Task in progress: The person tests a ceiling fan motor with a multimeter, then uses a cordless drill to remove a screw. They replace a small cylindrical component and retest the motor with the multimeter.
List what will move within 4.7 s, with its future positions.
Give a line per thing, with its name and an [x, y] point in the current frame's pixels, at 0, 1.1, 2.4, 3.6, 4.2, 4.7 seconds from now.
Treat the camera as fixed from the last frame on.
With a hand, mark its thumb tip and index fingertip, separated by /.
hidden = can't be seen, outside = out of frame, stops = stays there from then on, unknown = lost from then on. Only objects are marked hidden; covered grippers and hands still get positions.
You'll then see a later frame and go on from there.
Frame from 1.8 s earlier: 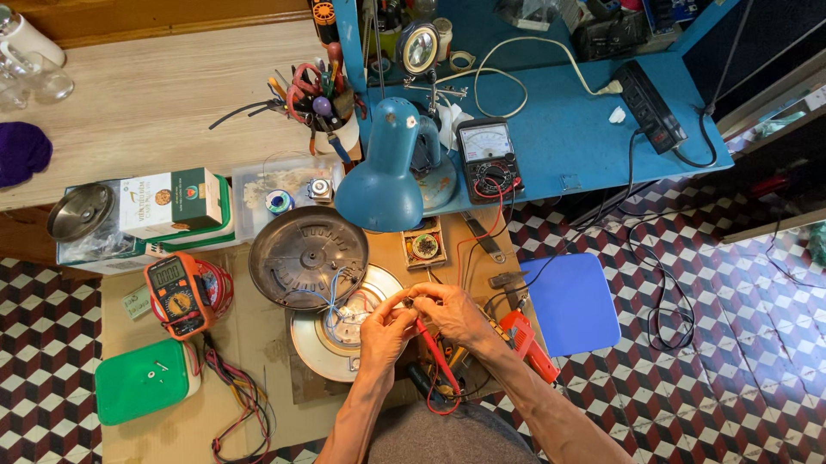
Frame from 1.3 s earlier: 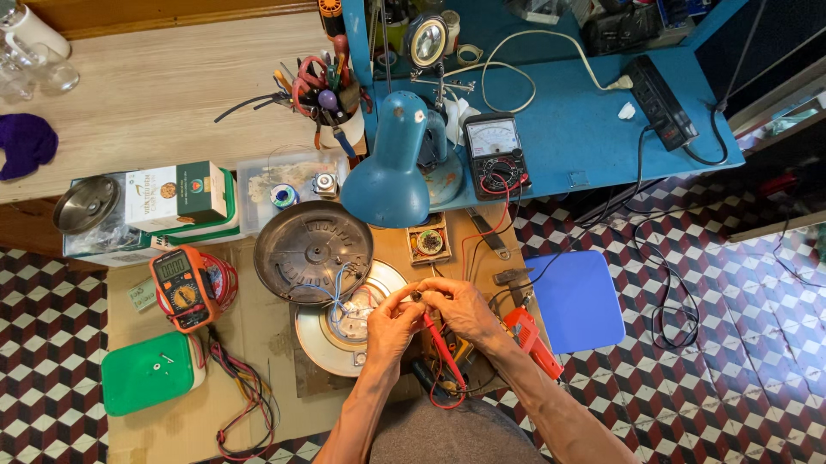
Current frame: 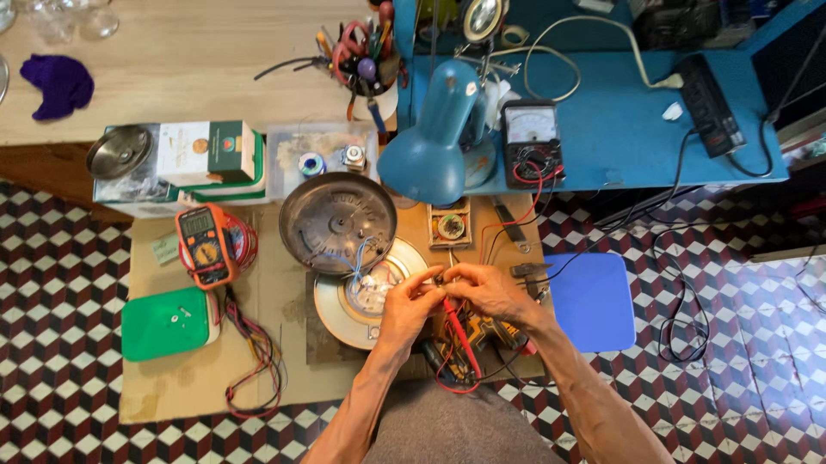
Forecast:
steel electric kettle body: [365, 299] [365, 299] [365, 299] [378, 321] [373, 321] [371, 323]
round dark kettle base cover: [338, 223] [338, 223] [338, 223] [376, 234] [400, 240] [399, 243]
red multimeter probe: [462, 335] [444, 265] [444, 265] hidden hidden hidden
black multimeter probe: [441, 281] hidden [420, 290] hidden hidden hidden
left hand: [440, 290]/[442, 269] [459, 285]/[450, 274] [312, 304]/[349, 285] [316, 246]/[321, 246] [341, 238]/[356, 231] [319, 241]/[339, 238]
right hand: [450, 288]/[444, 288] [454, 284]/[440, 279] [350, 321]/[344, 285] [412, 275]/[418, 267] [422, 287]/[422, 287] [438, 299]/[447, 295]

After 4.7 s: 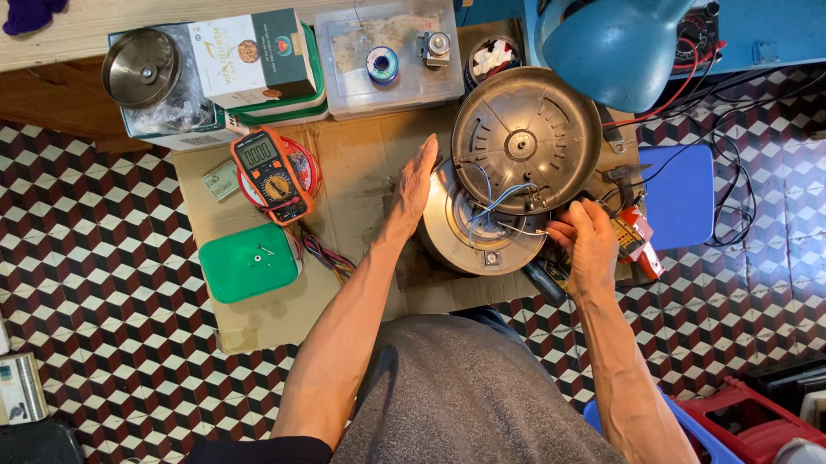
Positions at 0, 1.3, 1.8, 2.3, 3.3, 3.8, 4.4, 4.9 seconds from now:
steel electric kettle body: [480, 229] [409, 183] stops
round dark kettle base cover: [525, 142] [514, 116] stops
blue solder spool: [382, 64] [382, 64] [383, 46] [324, 36] [248, 57] stops
small square metal thermostat: [435, 48] [435, 48] [437, 36] [405, 41] outside stops
left hand: [430, 144]/[433, 136] [343, 124]/[347, 120] [394, 69]/[371, 11] [329, 37]/outside [323, 125]/[309, 114] [344, 109]/[336, 105] [338, 106]/[334, 105] [342, 130]/[346, 129]
right hand: [579, 206]/[575, 198] [369, 110]/[393, 93] [429, 50]/[447, 2] [379, 41]/[403, 11] [386, 48]/[392, 43] [417, 104]/[416, 107] [414, 100]/[412, 108] [414, 57]/[414, 79]

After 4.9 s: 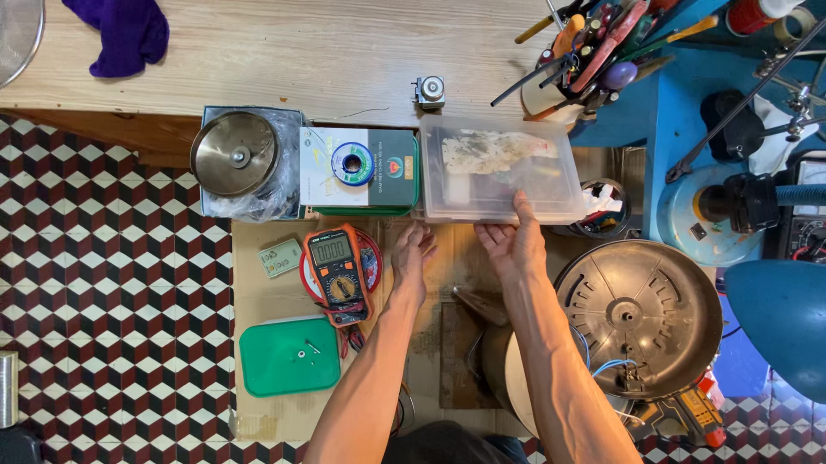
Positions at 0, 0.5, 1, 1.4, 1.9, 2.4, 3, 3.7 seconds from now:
translucent plastic box: [501, 169] [500, 171] [510, 163] [515, 159] [510, 166] [500, 172] [506, 164] [503, 164]
flat yellow box: hidden hidden [433, 171] [433, 171] [433, 171] [433, 164] [434, 153] [426, 160]
left hand: [418, 230]/[419, 222] [426, 225]/[424, 212] [427, 218]/[422, 206] [433, 211]/[431, 210] [427, 207]/[433, 208] [415, 208]/[433, 202] [430, 231]/[428, 230] [447, 197]/[450, 200]
right hand: [520, 194]/[507, 199] [522, 205]/[506, 209] [539, 202]/[518, 207] [546, 201]/[515, 209] [536, 205]/[515, 211] [505, 206]/[494, 205] [531, 191]/[504, 190] [529, 191]/[503, 188]

